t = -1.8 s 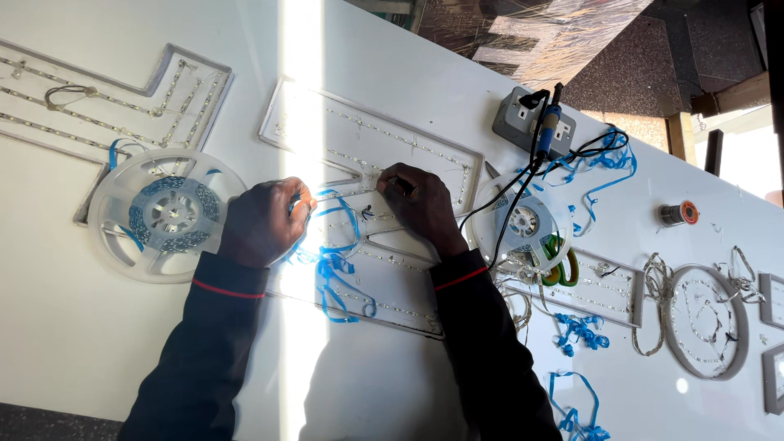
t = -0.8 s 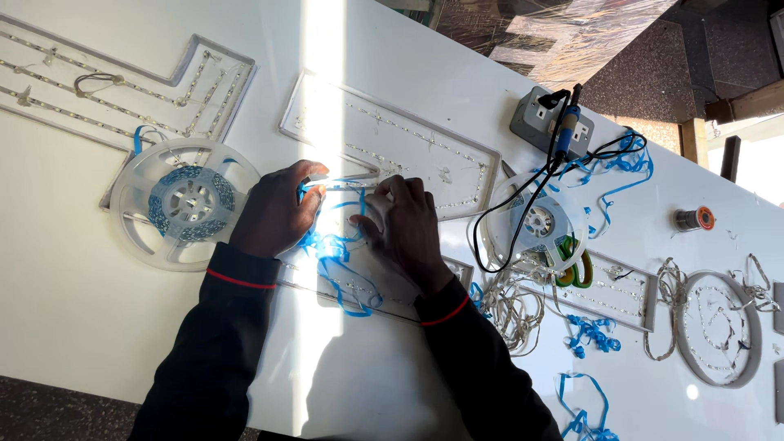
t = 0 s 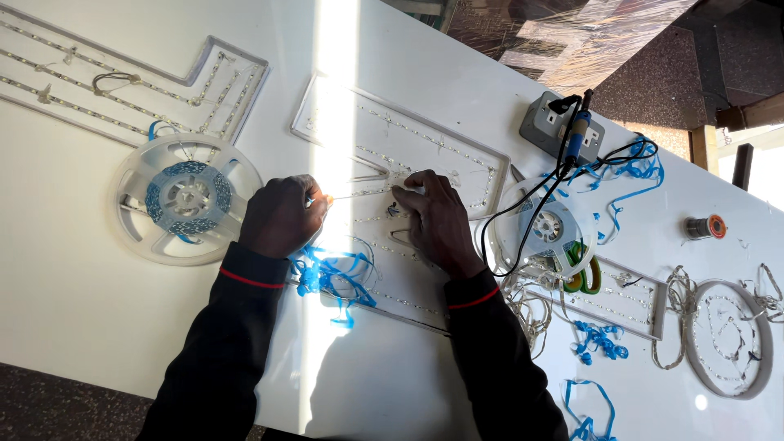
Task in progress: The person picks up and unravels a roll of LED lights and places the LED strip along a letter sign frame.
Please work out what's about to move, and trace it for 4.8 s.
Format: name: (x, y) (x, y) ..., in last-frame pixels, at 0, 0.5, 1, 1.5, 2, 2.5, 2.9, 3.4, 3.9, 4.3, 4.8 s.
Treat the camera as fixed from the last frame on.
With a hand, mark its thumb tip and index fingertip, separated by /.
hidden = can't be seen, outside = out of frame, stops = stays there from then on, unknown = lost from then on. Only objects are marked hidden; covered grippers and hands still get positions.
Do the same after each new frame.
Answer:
white LED strip: (361, 194) (332, 197) (307, 203) (287, 204) (281, 207) (291, 209) (280, 210) (283, 207) (278, 208) (277, 207) (284, 206)
translucent plastic LED reel: (187, 198) (161, 192) (138, 183) (127, 180) (112, 178) stops
tangled blue backing tape: (326, 274) (326, 274) (326, 274) (326, 274) (326, 274) (326, 274) (275, 266) (257, 266) (269, 261) stops
left hand: (321, 198)/(315, 208) (289, 200)/(287, 202) (260, 208)/(258, 209) (245, 210)/(245, 212) (261, 219)/(262, 192) (270, 212)/(268, 214) (260, 215)/(273, 211) stops
right hand: (413, 207)/(394, 197) (383, 204)/(364, 198) (358, 210)/(345, 205) (334, 217)/(317, 201) (330, 223)/(304, 202) (320, 226)/(308, 223) (285, 216)/(289, 217) (287, 248)/(273, 247) (278, 214)/(299, 213) (278, 215)/(295, 212) (226, 310)/(225, 308)

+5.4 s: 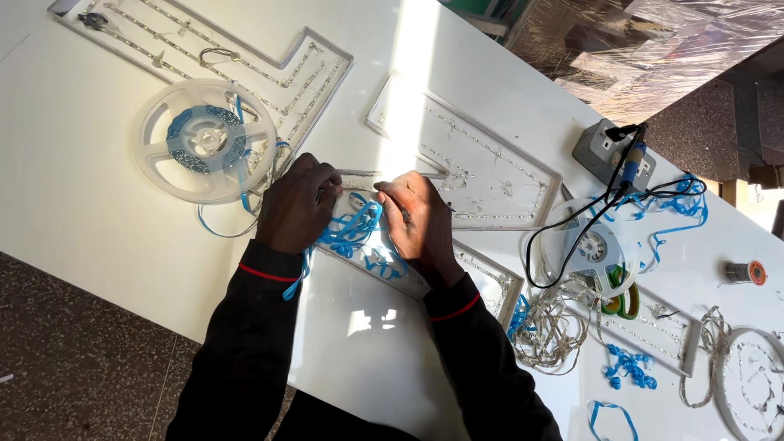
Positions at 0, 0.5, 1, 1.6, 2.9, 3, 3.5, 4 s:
white LED strip: (358, 189) (343, 187) (346, 188) (343, 190) (338, 204) (335, 206) (336, 217) (329, 226)
tangled blue backing tape: (349, 233) (349, 233) (349, 233) (349, 233) (349, 233) (349, 233) (350, 303) (319, 296)
left hand: (334, 190)/(337, 187) (327, 185)/(333, 183) (333, 199)/(331, 197) (333, 196)/(335, 200) (329, 220)/(328, 222) (328, 221)/(326, 223) (322, 221)/(320, 226) (325, 212)/(328, 210)
right hand: (379, 197)/(376, 193) (364, 210)/(354, 205) (373, 206)/(349, 196) (372, 208)/(344, 200) (369, 208)/(346, 206) (369, 210)/(353, 211) (370, 321)/(355, 332) (304, 248)/(333, 236)

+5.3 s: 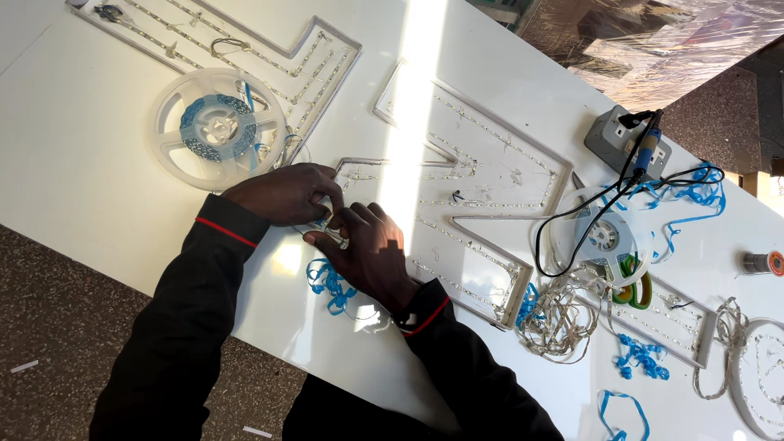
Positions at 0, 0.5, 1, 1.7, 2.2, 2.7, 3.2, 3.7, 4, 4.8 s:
white LED strip: (333, 227) (343, 216) (345, 213) (349, 220) (344, 204) (337, 207) (359, 207) (363, 209) (364, 215) (451, 253)
tangled blue backing tape: (328, 282) (359, 269) (361, 261) (392, 256) (386, 268) (396, 275) stops
left hand: (324, 213)/(339, 217) (329, 207)/(338, 212) (332, 206)/(341, 210) (325, 203)/(336, 209) (334, 199)/(345, 199) (332, 200)/(338, 206) (334, 200)/(339, 196) (339, 200)/(338, 202) (342, 202)/(343, 187) (388, 243)/(402, 222)
right hand: (311, 237)/(335, 230) (355, 227)/(358, 222) (357, 216)/(351, 213) (415, 357)/(394, 322) (355, 206)/(345, 204) (366, 215)/(340, 217) (382, 215)/(380, 222) (399, 230)/(381, 217) (395, 242)/(381, 228) (512, 289)/(497, 278)

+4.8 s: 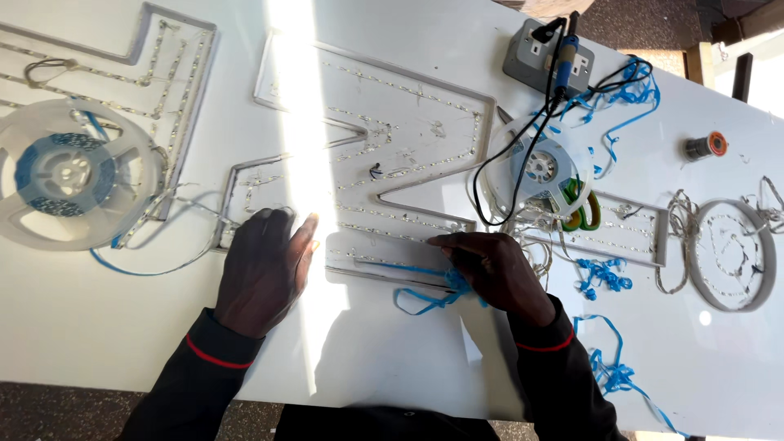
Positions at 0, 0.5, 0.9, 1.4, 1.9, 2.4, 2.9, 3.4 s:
white LED strip: (380, 233) (395, 238) (414, 243) (442, 247) (457, 251) (451, 246) (465, 250) (467, 248)
left hand: (311, 241)/(318, 216) (344, 252)/(333, 222) (370, 270)/(359, 225) (408, 283)/(392, 231) (431, 303)/(412, 240) (443, 308)/(427, 243) (439, 301)/(428, 243) (438, 252)/(432, 246)
right hand: (451, 253)/(434, 245) (466, 255)/(452, 254) (473, 267)/(464, 258) (504, 264)/(493, 259) (516, 266)/(504, 259) (473, 254)/(471, 241) (511, 261)/(515, 257) (518, 246)/(516, 245)

